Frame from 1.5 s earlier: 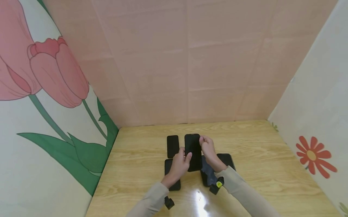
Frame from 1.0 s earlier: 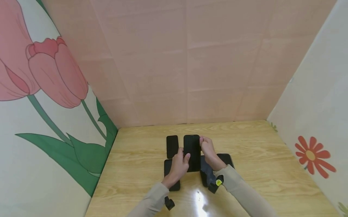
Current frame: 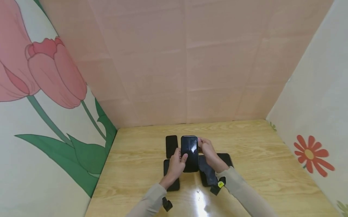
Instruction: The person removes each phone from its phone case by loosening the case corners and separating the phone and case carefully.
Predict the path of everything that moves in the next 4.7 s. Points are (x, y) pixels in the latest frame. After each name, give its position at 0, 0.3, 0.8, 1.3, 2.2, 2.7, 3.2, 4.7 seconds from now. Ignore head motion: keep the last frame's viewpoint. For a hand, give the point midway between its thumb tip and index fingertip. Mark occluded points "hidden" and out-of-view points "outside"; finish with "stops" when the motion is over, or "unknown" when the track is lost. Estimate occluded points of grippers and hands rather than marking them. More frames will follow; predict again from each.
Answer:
black smartphone: (190, 153) (189, 153) (191, 153) (191, 153) (186, 145) (188, 147) (187, 147) (184, 150)
black phone case: (190, 154) (189, 154) (191, 154) (191, 154) (186, 146) (188, 148) (187, 149) (184, 151)
right hand: (202, 141) (201, 141) (204, 142) (203, 142) (199, 151) (202, 152) (202, 153) (198, 156)

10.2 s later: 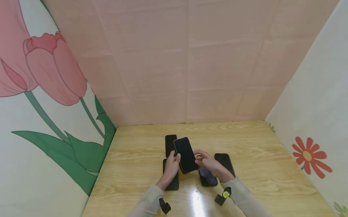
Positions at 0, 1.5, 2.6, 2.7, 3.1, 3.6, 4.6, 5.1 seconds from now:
black smartphone: (186, 155) (192, 155) (193, 151) (193, 152) (192, 149) (189, 146) stops
black phone case: (185, 156) (180, 156) (175, 154) (174, 154) (171, 155) (168, 156) (170, 158) (170, 159)
left hand: (185, 152) (181, 152) (176, 150) (176, 150) (172, 151) (169, 152) (171, 154) (171, 155)
right hand: (200, 159) (205, 159) (206, 155) (205, 155) (205, 153) (201, 149) stops

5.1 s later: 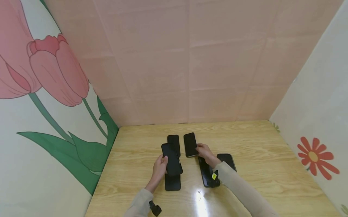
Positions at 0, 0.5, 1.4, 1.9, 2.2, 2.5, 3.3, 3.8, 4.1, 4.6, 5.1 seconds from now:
black phone case: (172, 159) (173, 160) (174, 161) (176, 162) (178, 163) (180, 165) (185, 170) (189, 173) (190, 173) stops
left hand: (174, 156) (175, 156) (176, 157) (178, 158) (179, 158) (182, 160) (188, 166) (190, 167) stops
right hand: (203, 147) (203, 147) (202, 146) (204, 147) (206, 147) (206, 150) (212, 155) (216, 155) unknown

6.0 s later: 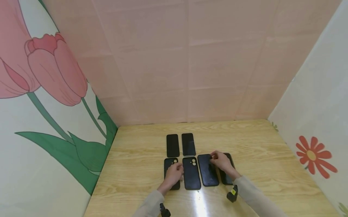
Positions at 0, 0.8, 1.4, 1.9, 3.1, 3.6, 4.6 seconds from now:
black smartphone in black case: (208, 170) (208, 170) (208, 170) (208, 170) (199, 165) (195, 165) (196, 167)
left hand: (190, 165) (196, 169) (197, 169) (199, 166) (199, 163) (199, 160) (201, 163)
right hand: (218, 158) (214, 163) (214, 161) (217, 156) (210, 150) (206, 150) (209, 154)

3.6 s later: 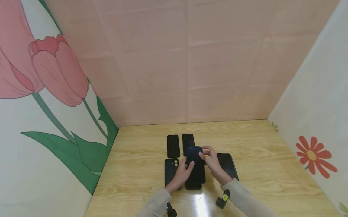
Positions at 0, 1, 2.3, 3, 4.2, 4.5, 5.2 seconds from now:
black smartphone in black case: (196, 165) (196, 167) (195, 168) (194, 168) (189, 159) (188, 155) (190, 153)
left hand: (199, 160) (201, 164) (199, 164) (198, 163) (193, 156) (191, 153) (194, 152)
right hand: (207, 151) (209, 154) (210, 156) (206, 155) (202, 158) (201, 158) (205, 158)

